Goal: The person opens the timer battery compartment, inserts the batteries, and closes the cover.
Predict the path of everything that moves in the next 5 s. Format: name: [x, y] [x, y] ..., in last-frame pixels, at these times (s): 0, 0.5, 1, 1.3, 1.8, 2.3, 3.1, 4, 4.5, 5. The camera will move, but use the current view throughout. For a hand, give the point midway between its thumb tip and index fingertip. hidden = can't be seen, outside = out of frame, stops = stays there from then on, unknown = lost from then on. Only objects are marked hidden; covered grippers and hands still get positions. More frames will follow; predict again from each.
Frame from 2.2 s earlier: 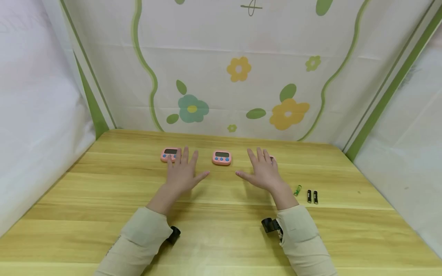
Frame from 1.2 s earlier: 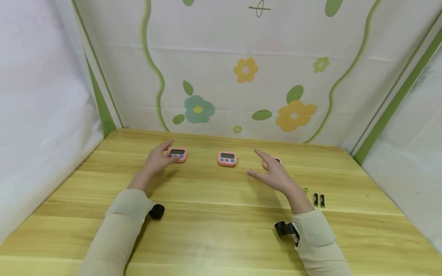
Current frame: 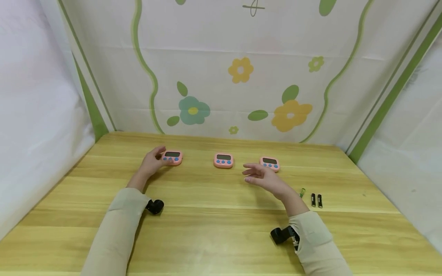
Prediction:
pink digital timer: [172, 157] [173, 158] [175, 158] [175, 159] [174, 158] [180, 157] [197, 163] [219, 179] [223, 180] [223, 181]
left hand: [167, 154] [169, 157] [170, 159] [170, 159] [170, 159] [177, 158] [193, 163] [216, 178] [220, 179] [220, 179]
right hand: [245, 173] [245, 173] [244, 174] [244, 175] [243, 176] [241, 176] [241, 174] [232, 179] [228, 181] [227, 180]

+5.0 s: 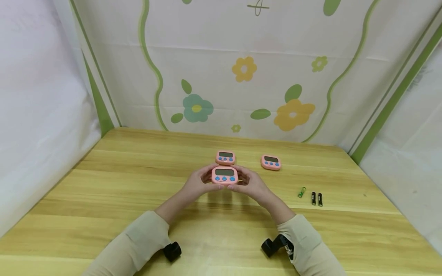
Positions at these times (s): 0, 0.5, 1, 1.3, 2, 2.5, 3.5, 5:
left hand: [222, 176] [221, 175] [221, 173] [221, 173] [219, 173] [220, 171] [217, 168] [221, 176]
right hand: [229, 177] [230, 176] [231, 173] [232, 173] [232, 173] [233, 171] [234, 168] [229, 177]

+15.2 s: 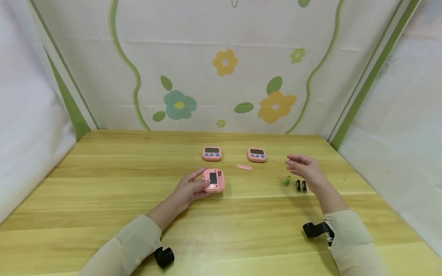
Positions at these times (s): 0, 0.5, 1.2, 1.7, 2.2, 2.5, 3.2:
black battery: [305, 186] [305, 186] [305, 186] [304, 185] [305, 185] [306, 184] [294, 167]
right hand: [288, 160] [312, 174] [307, 184] [305, 185] [306, 186] [306, 185] [293, 167]

